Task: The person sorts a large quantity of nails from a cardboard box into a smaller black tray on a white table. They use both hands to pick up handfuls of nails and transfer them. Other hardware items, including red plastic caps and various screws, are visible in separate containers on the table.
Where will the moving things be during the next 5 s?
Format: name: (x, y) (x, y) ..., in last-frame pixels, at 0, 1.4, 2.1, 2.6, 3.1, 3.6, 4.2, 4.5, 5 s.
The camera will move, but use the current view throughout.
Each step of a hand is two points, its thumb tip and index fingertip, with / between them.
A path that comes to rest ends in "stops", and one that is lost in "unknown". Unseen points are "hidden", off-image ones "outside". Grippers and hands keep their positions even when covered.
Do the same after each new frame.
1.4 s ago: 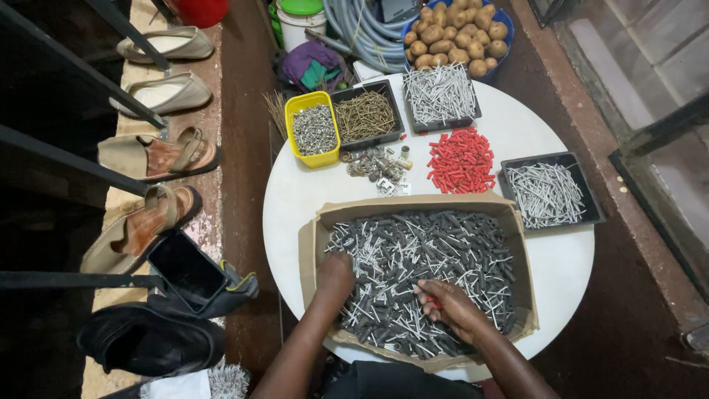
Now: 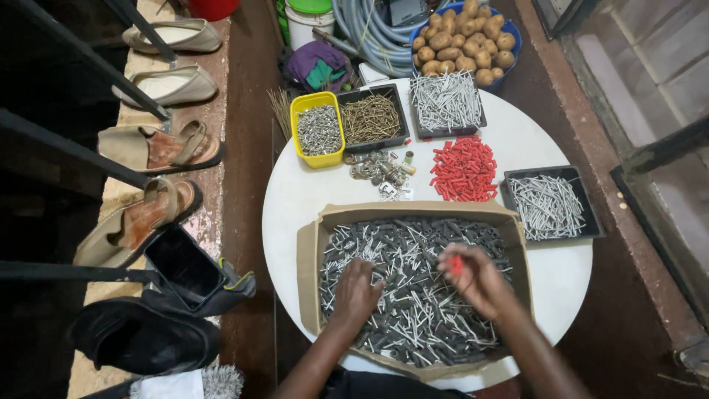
red plastic wall plug: hidden hidden hidden (382, 294) hidden hidden (420, 253) (481, 183) hidden
left hand: (383, 282)/(374, 267) (377, 287)/(369, 283) (391, 324)/(393, 299) (380, 323)/(386, 316) (370, 300)/(365, 298) (370, 296)/(373, 297) (395, 269)/(407, 277) (384, 312)/(380, 303) (390, 298)/(388, 296)
right hand: (458, 249)/(449, 250) (384, 280)/(383, 287) (373, 290)/(378, 287) (382, 279)/(385, 288) (391, 294)/(398, 297) (426, 317)/(428, 322) (418, 256)/(419, 256) (468, 191)/(473, 188) (462, 224)/(459, 223)

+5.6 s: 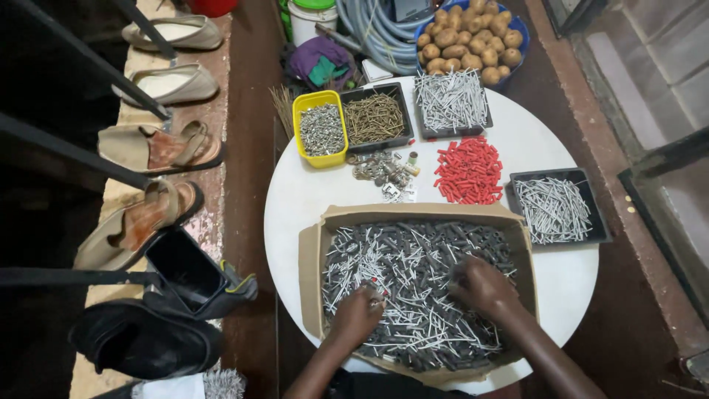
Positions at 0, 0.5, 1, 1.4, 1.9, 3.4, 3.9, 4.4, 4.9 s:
handful of silver nails: hidden hidden hidden hidden hidden hidden hidden (375, 257) (434, 274)
left hand: (383, 306)/(385, 305) (375, 294)/(372, 282) (356, 285)/(346, 259) (358, 296)/(342, 277) (358, 285)/(346, 267) (358, 292)/(347, 276) (356, 293)/(346, 278) (348, 282)/(352, 276) (366, 265)/(371, 259)
right hand: (449, 286)/(453, 284) (421, 284)/(418, 274) (373, 261)/(373, 269) (361, 276)/(366, 247) (365, 278)/(362, 247) (366, 264)/(363, 250) (373, 272)/(360, 255) (379, 266)/(375, 257) (420, 283)/(420, 268)

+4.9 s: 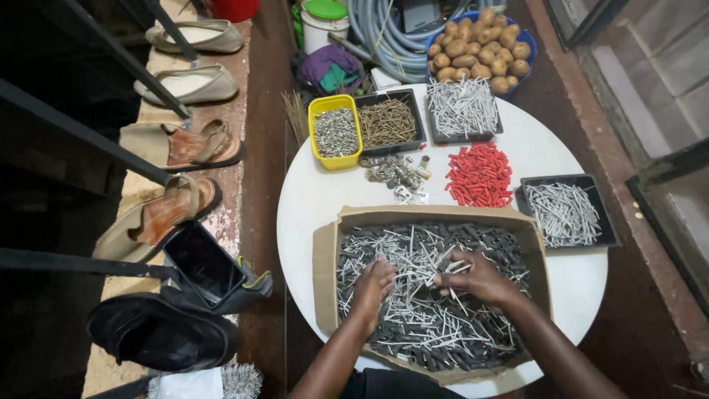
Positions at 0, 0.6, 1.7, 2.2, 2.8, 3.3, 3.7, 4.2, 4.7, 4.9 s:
handful of silver nails: (450, 272) (417, 301) (436, 287) (537, 208) (551, 208) hidden hidden hidden hidden hidden
left hand: (382, 262)/(385, 258) (412, 271)/(436, 274) (436, 269)/(452, 272) (547, 190)/(558, 195) (558, 198)/(554, 186) (566, 192)/(570, 181) (483, 201)/(477, 201) (378, 285)/(378, 277) (388, 273)/(380, 260) (384, 274)/(378, 262)
right hand: (436, 280)/(435, 266) (429, 306)/(426, 287) (502, 282)/(509, 272) (572, 325)/(573, 317) (586, 229)/(594, 224) (575, 224)/(583, 216) (605, 241)/(605, 232) (410, 262)/(409, 250) (397, 240)/(392, 254) (389, 257)/(383, 228)

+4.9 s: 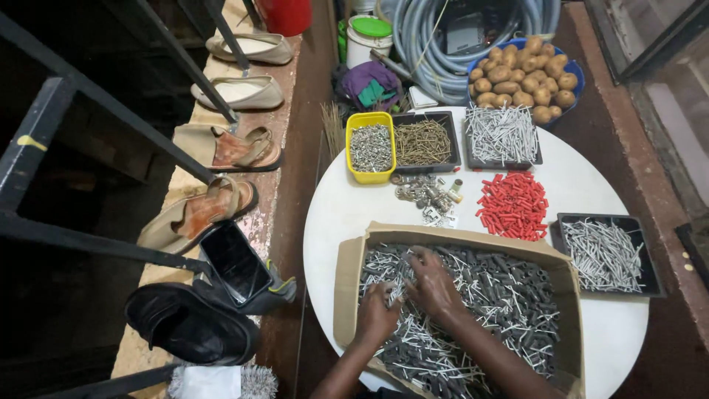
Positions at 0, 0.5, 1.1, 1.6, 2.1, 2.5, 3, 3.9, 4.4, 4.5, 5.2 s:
handful of silver nails: hidden hidden hidden hidden hidden hidden hidden (417, 275) (422, 293) (426, 297) (423, 300)
left hand: (399, 299)/(394, 286) (399, 282)/(396, 255) (381, 279)/(390, 271) (377, 329)/(389, 299) (394, 314)/(394, 297) (393, 318)/(392, 304) (392, 320)/(393, 308) (379, 287)/(389, 287) (405, 271)/(423, 274) (414, 274)/(432, 277) (395, 272)/(415, 277)
right hand: (406, 283)/(403, 254) (409, 255)/(418, 246) (405, 281)/(392, 269) (408, 288)/(393, 269) (407, 291)/(394, 277) (408, 288)/(395, 271) (406, 289)/(397, 277) (414, 283)/(414, 269) (428, 307)/(442, 286) (431, 313)/(441, 291) (468, 312)/(461, 299)

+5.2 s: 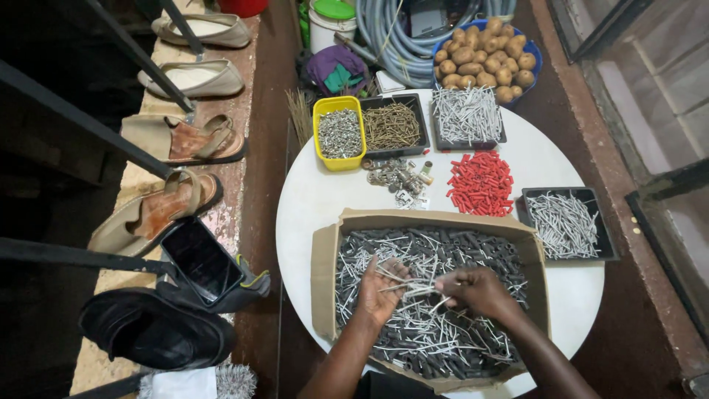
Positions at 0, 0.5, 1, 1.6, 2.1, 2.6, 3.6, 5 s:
handful of silver nails: (403, 283) (409, 273) (398, 276) (401, 276) (420, 308) (382, 309) (368, 312) (371, 311)
left hand: (374, 257)/(394, 261) (386, 253)/(419, 264) (393, 250)/(399, 266) (392, 237)/(404, 247) (433, 297)/(431, 304) (390, 281)/(388, 291) (364, 280)/(371, 290) (372, 281)/(369, 270)
right hand: (447, 290)/(440, 279) (433, 277)/(432, 270) (441, 275)/(431, 271) (429, 262)/(409, 267) (442, 257)/(414, 263) (389, 267)/(380, 249) (389, 257)/(386, 258) (382, 253)/(380, 261)

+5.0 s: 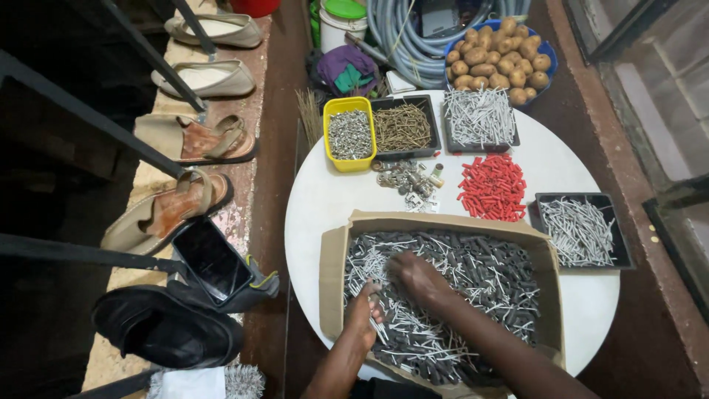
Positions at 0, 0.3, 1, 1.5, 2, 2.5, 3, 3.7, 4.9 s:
handful of silver nails: (377, 317) (375, 319) (372, 319) (371, 318) (373, 318) (379, 312) (399, 278) (504, 264) (566, 225)
left hand: (379, 287)/(375, 275) (373, 285)/(375, 282) (367, 283)/(377, 292) (367, 284)/(376, 292) (368, 283)/(377, 291) (378, 284)/(385, 284) (388, 256)/(412, 256) (513, 233)/(522, 247) (581, 195)/(573, 206)
right hand: (389, 259)/(387, 267) (397, 286)/(390, 271) (392, 291)/(389, 269) (389, 278)/(391, 268) (397, 288)/(394, 276) (409, 262)/(405, 262) (409, 300)/(404, 283) (562, 263)/(550, 257) (574, 238)/(579, 231)

